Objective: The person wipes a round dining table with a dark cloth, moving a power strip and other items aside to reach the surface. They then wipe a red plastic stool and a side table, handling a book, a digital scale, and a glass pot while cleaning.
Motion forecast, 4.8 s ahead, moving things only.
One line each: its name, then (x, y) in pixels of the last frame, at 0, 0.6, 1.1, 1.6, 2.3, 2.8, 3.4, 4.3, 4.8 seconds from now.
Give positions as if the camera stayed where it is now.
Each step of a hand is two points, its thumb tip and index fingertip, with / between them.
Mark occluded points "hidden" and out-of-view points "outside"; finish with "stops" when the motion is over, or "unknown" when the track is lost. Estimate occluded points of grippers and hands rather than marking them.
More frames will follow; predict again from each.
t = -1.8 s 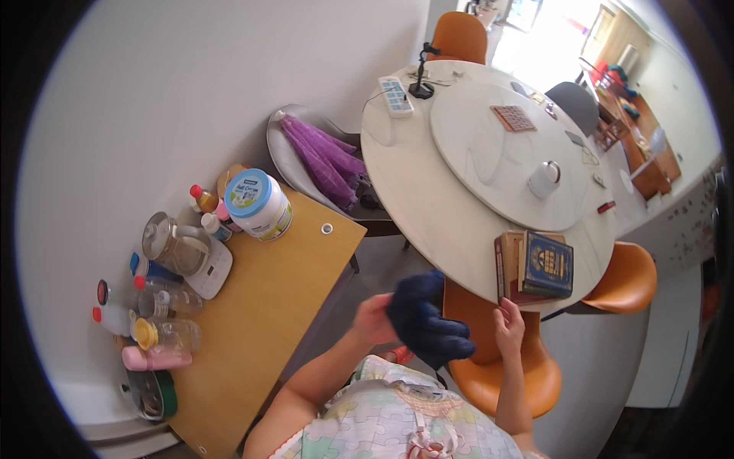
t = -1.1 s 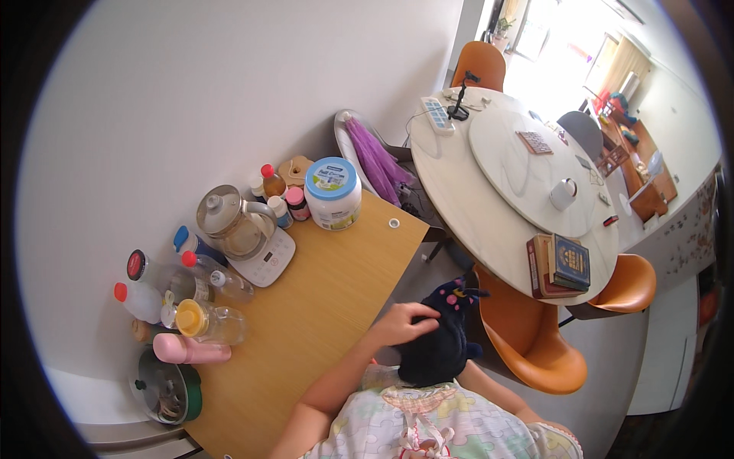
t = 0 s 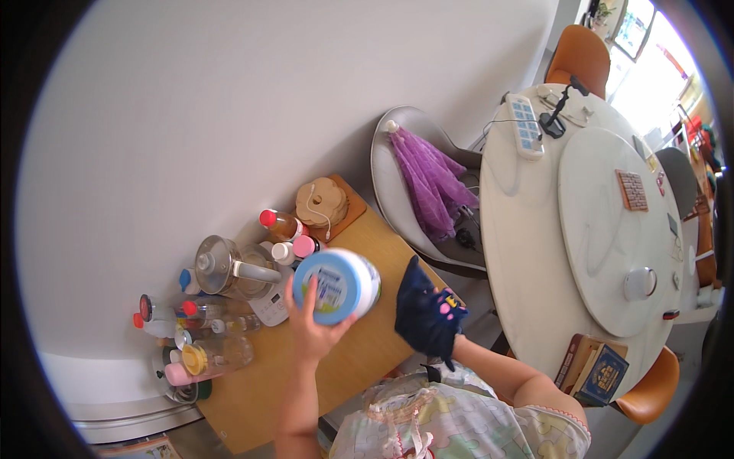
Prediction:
dark navy cloth: (428, 313) (361, 273) (385, 251) (392, 250) (346, 310) (367, 304) (351, 338) (371, 266) (359, 310)
white milk powder tub with blue lid: (336, 287) (270, 376) (266, 376) (267, 371) (267, 371) (267, 371) (268, 372) (270, 371) (282, 368)
left hand: (353, 316)/(315, 277) (292, 393)/(245, 382) (289, 390)/(244, 379) (301, 412)/(278, 408) (318, 396)/(316, 395) (253, 387)/(250, 385) (270, 385)/(241, 373) (284, 389)/(235, 366) (298, 387)/(249, 362)
right hand: (416, 294)/(415, 282) (344, 278)/(345, 266) (369, 252)/(367, 235) (378, 247)/(376, 228) (337, 317)/(329, 298) (348, 320)/(337, 302) (347, 335)/(339, 319) (346, 277)/(346, 254) (345, 328)/(334, 309)

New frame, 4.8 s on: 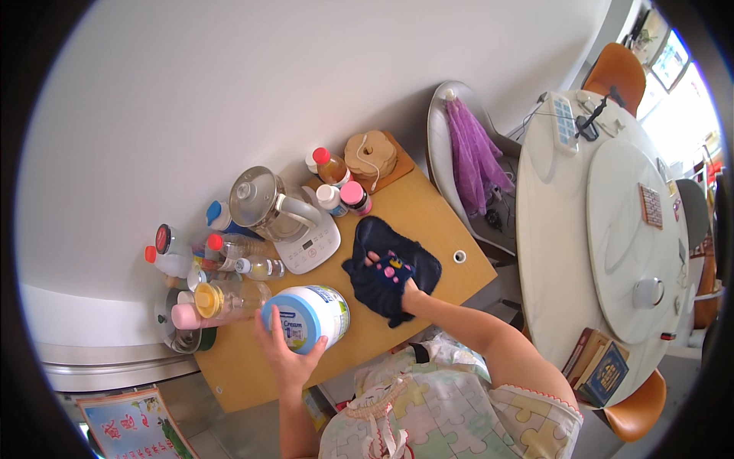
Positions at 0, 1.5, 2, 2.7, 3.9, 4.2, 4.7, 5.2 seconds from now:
dark navy cloth: (390, 269) (456, 291) (384, 267) (399, 285) (379, 294) stops
white milk powder tub with blue lid: (306, 318) (404, 197) (399, 204) stops
clear pitcher with yellow lid: (229, 299) (229, 299) (229, 299) (229, 299) (229, 299) (218, 295) (215, 303) (216, 322)
small clear bottle with white cap: (259, 267) (259, 267) (259, 267) (259, 267) (259, 267) (259, 264) (246, 273) (224, 288)
pink thermos flask: (193, 317) (193, 317) (193, 317) (193, 317) (193, 317) (193, 317) (193, 317) (185, 335)
left hand: (322, 339)/(274, 306) (434, 217)/(394, 170) (321, 293)/(293, 279) (296, 310)/(286, 299) (270, 309)/(261, 301) (257, 311)/(252, 306) (251, 318)/(248, 313) (247, 342)/(244, 337)
right hand: (372, 287)/(363, 265) (444, 319)/(430, 304) (360, 282)/(354, 265) (376, 310)/(370, 290) (348, 328)/(349, 314) (258, 273)/(261, 238) (248, 279)/(248, 261) (229, 293)/(229, 275)

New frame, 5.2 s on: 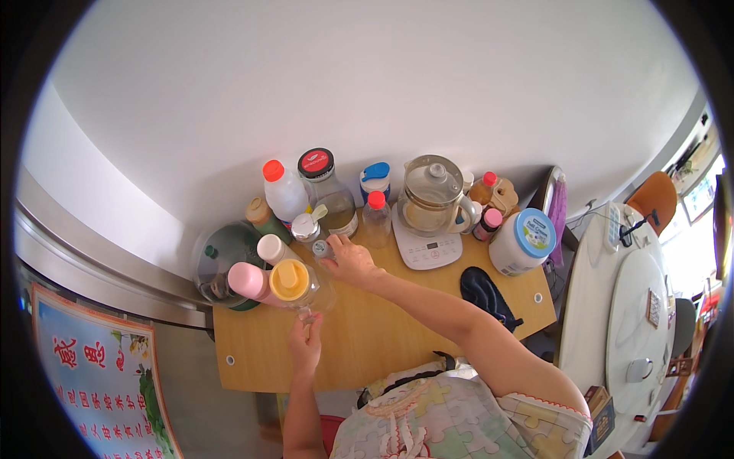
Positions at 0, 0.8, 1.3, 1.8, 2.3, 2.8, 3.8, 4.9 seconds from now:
dark navy cloth: (487, 296) (487, 296) (487, 296) (487, 296) (487, 296) (487, 296) (487, 296) (455, 305)
glass kettle pot with steel lid: (434, 196) (434, 196) (428, 195) (430, 192) (557, 264) (607, 330) stops
white scale-like kettle base with display: (428, 242) (428, 242) (428, 242) (428, 242) (428, 242) (428, 242) (428, 242) (432, 201)
clear bottle with red cap: (376, 219) (350, 232) (356, 232) stops
left hand: (317, 320)/(314, 314) (308, 340)/(297, 330) (333, 361)/(324, 352) (333, 378)/(330, 372) (390, 340)/(392, 334) (428, 327)/(429, 322) (397, 264)/(398, 263) (380, 203)/(388, 213)
right hand: (324, 261)/(333, 243) (341, 235)/(350, 216) (447, 209)/(464, 194) (442, 201)/(451, 217) (591, 289)/(580, 293) (608, 342)/(600, 351) (612, 337)/(603, 345) (417, 307)/(437, 275)

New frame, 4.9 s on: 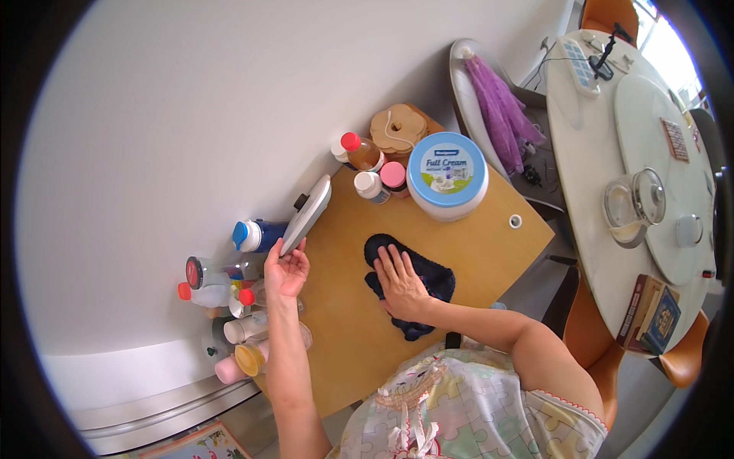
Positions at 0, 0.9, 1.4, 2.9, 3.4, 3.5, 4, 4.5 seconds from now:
dark navy cloth: (413, 285) (372, 276) (371, 266) (387, 281) (345, 259) (347, 274) (404, 266) (367, 245)
white scale-like kettle base with display: (305, 216) (296, 211) (292, 211) (296, 204) (316, 227) (317, 227) (328, 230) (335, 228)
left hand: (278, 239)/(295, 238) (266, 236)/(287, 235) (265, 233)/(286, 232) (261, 221)/(286, 225) (300, 257)/(307, 250) (299, 256)/(307, 250) (318, 259)/(326, 256) (348, 277)/(335, 266)
right hand: (381, 302)/(380, 261) (348, 296)/(339, 270) (343, 282)/(337, 255) (359, 282)/(355, 265) (363, 225)/(340, 227) (360, 233)/(340, 239) (432, 231)/(408, 233) (360, 275)/(348, 248)

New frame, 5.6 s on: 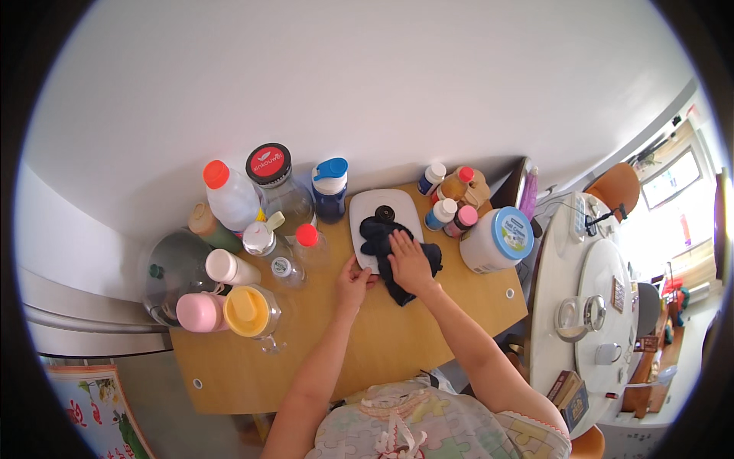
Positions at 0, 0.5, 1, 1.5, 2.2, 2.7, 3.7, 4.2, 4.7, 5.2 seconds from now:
dark navy cloth: (398, 258) (392, 255) (374, 233) (414, 259) (392, 252) (426, 232) (410, 229) (415, 243) stops
left hand: (369, 269)/(359, 254) (369, 271)/(358, 257) (367, 272)/(357, 257) (371, 270)/(361, 255) (372, 268)/(361, 256) (367, 247)/(349, 233) (376, 240)/(361, 232) stops
right hand: (390, 255)/(393, 234) (375, 261)/(379, 239) (353, 234)/(358, 210) (406, 263)/(408, 248) (387, 254)/(378, 240) (432, 217)/(435, 202) (389, 202)/(392, 200) (405, 223)/(407, 214) (416, 235)/(408, 213) (415, 225)/(407, 206)

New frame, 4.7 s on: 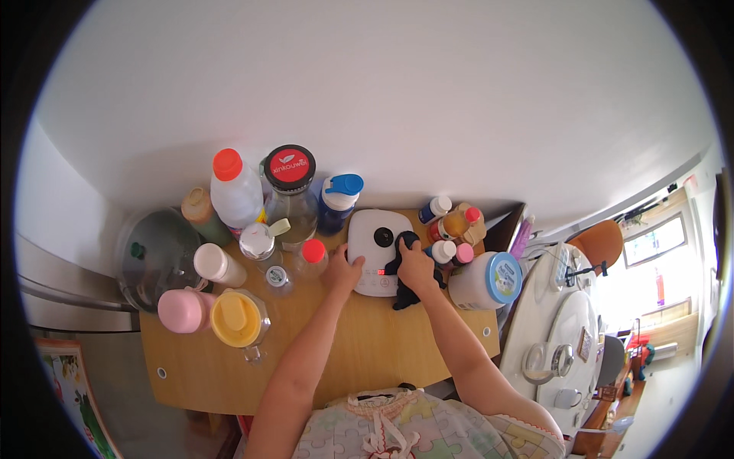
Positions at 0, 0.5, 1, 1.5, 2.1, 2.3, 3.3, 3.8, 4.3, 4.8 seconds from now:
dark navy cloth: (408, 272) (408, 266) (413, 262) (406, 261) (411, 267) (404, 258) (433, 305) (383, 274) (381, 269) (378, 278)
right hand: (405, 261)/(402, 237) (406, 251)/(402, 230) (408, 242)/(404, 223) (403, 245)/(394, 222) (408, 250)/(400, 229) (399, 230)/(397, 223) (424, 274)/(423, 267) (362, 257)/(368, 240) (367, 243)/(374, 231) (366, 249)/(368, 236)

